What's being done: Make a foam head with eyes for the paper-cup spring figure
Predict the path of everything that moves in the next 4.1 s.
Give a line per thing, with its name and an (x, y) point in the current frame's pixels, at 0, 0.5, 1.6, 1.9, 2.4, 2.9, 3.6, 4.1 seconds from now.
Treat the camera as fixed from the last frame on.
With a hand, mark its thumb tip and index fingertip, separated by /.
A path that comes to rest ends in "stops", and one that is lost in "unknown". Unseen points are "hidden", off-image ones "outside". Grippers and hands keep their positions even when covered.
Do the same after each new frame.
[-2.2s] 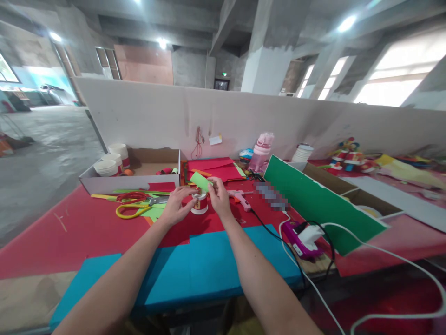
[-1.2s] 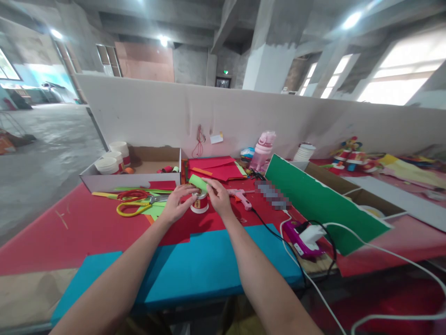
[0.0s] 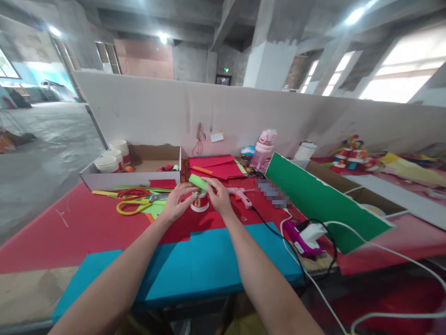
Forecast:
left hand: (197, 195)/(200, 190) (197, 194)/(200, 190) (194, 193)/(199, 188) (185, 187)/(188, 189) (189, 187)/(191, 182) (189, 186)/(192, 188) (190, 186)/(193, 183) (184, 183)/(187, 179)
right hand: (208, 184)/(201, 178) (208, 184)/(201, 178) (211, 182)/(210, 170) (220, 179)/(217, 172) (207, 184)/(204, 183) (207, 186)/(202, 183) (207, 185)/(204, 182) (220, 178)/(214, 175)

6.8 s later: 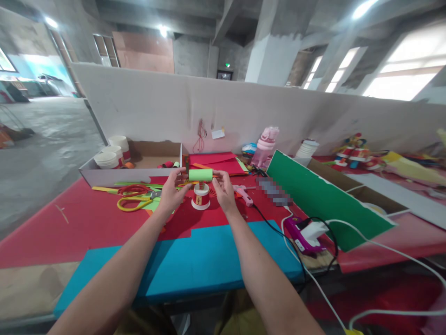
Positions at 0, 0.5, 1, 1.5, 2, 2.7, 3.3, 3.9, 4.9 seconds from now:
left hand: (191, 184)/(187, 169) (184, 180)/(181, 170) (165, 178)/(164, 174) (169, 181)/(171, 180) (171, 183)/(174, 182) (169, 184)/(173, 183) (166, 184)/(171, 182) (156, 179)/(160, 178) (163, 181)/(166, 179)
right hand: (214, 179)/(213, 172) (222, 178)/(220, 176) (231, 183)/(228, 184) (244, 197)/(245, 195) (239, 201)/(244, 194) (196, 199)/(202, 186) (198, 191)/(203, 179) (170, 215)/(178, 222) (186, 198)/(196, 208)

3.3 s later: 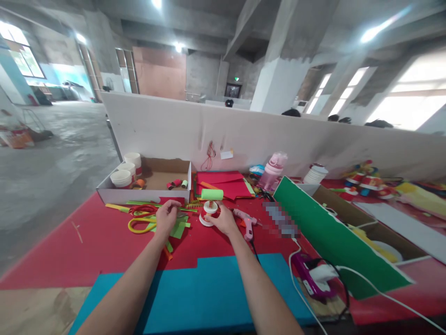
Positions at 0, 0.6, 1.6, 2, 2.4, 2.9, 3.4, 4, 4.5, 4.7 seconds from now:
orange foam strip: (208, 185) (208, 185) (208, 185) (208, 185) (208, 185) (215, 187) (208, 198) (190, 224) (198, 237) (202, 234)
left hand: (176, 207)/(181, 206) (167, 203)/(170, 201) (173, 205)/(176, 202) (162, 185)/(161, 181) (194, 176)/(199, 175) (207, 185)/(208, 186) (209, 181)/(209, 182) (187, 223)/(185, 223) (198, 237)/(194, 240) (198, 230)/(197, 233)
right hand: (206, 216)/(211, 203) (180, 245)/(186, 253) (196, 228)/(204, 239) (198, 225)/(206, 236) (195, 228)/(200, 237) (193, 234)/(201, 240) (193, 234)/(200, 239) (200, 223)/(201, 236) (196, 230)/(197, 232) (201, 226)/(203, 231)

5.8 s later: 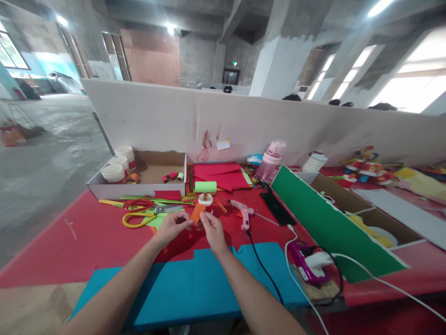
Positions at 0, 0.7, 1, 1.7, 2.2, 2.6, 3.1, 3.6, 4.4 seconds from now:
orange foam strip: (197, 214) (189, 215) (186, 213) stops
left hand: (194, 221)/(189, 225) (191, 218)/(189, 216) (191, 216)/(188, 216) (188, 213)/(187, 221) (192, 217)/(190, 220) stops
right hand: (200, 215)/(197, 221) (190, 224)/(190, 225) (191, 223)/(193, 219) (194, 217)/(194, 220) (194, 217)/(192, 219) (195, 217)/(197, 220) (195, 218)/(197, 220) stops

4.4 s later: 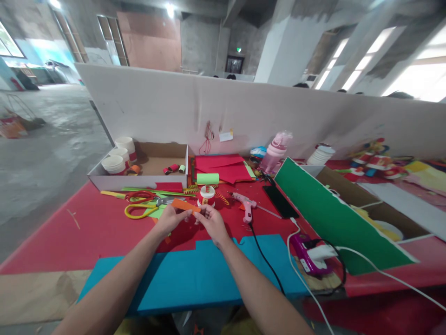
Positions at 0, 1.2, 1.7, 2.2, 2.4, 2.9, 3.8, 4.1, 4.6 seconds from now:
paper-cup spring figure with green foam roll: (207, 193) (207, 193) (208, 191) (209, 182) stops
orange foam strip: (186, 206) (234, 187) (226, 186) (226, 186) (224, 186) (192, 194) (204, 187) (203, 188) (195, 194)
yellow-handled scissors: (151, 207) (151, 207) (151, 207) (151, 207) (151, 207) (153, 202) (162, 192) (173, 202) (181, 207)
left hand: (194, 211)/(191, 214) (171, 199)/(172, 187) (209, 197)/(204, 188) (209, 189)/(204, 177) (202, 188)/(200, 174) (141, 206)/(151, 198) (164, 194)/(158, 192) (184, 203)/(176, 198) (194, 209)/(184, 205)
right hand: (194, 213)/(196, 212) (234, 195)/(234, 197) (230, 195)/(229, 198) (230, 194)/(230, 198) (229, 195)/(228, 198) (201, 200)/(199, 203) (209, 195)/(209, 197) (208, 196)/(207, 197) (197, 204)/(198, 206)

